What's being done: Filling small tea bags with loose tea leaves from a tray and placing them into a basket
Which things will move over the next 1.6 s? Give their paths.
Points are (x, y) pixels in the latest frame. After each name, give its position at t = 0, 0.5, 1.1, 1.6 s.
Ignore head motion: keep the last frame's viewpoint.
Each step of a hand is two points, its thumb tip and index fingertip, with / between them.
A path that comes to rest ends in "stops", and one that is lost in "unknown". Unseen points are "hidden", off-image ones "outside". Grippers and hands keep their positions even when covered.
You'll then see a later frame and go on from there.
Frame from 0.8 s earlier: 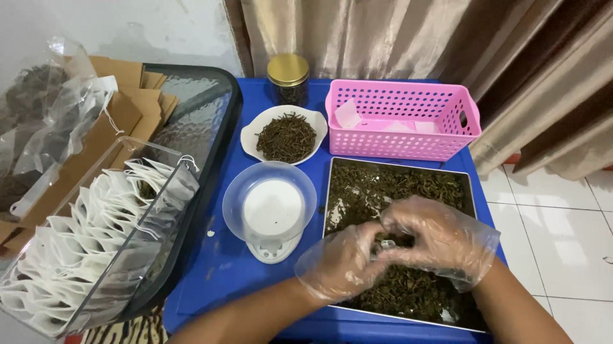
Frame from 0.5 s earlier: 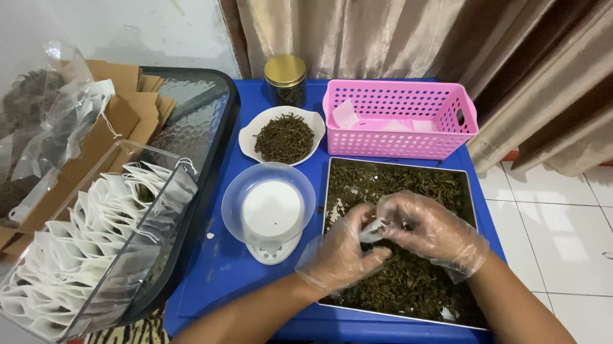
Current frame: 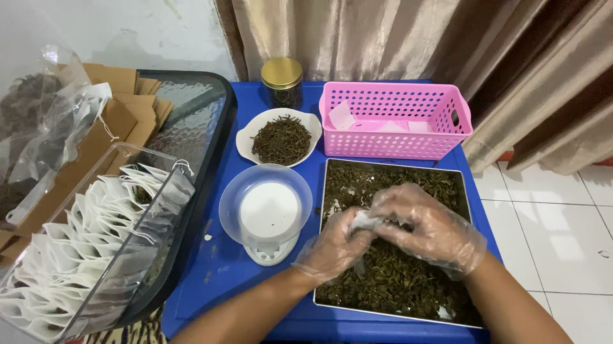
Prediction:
small white tea bag: (363, 222) (358, 232) (368, 259) (404, 274)
left hand: (372, 232)/(378, 227) (375, 238)/(373, 229) (378, 269)/(381, 261) (404, 283)/(397, 272)
right hand: (378, 232)/(368, 217) (369, 240)/(366, 227) (374, 253)/(370, 250) (311, 220)/(315, 204)

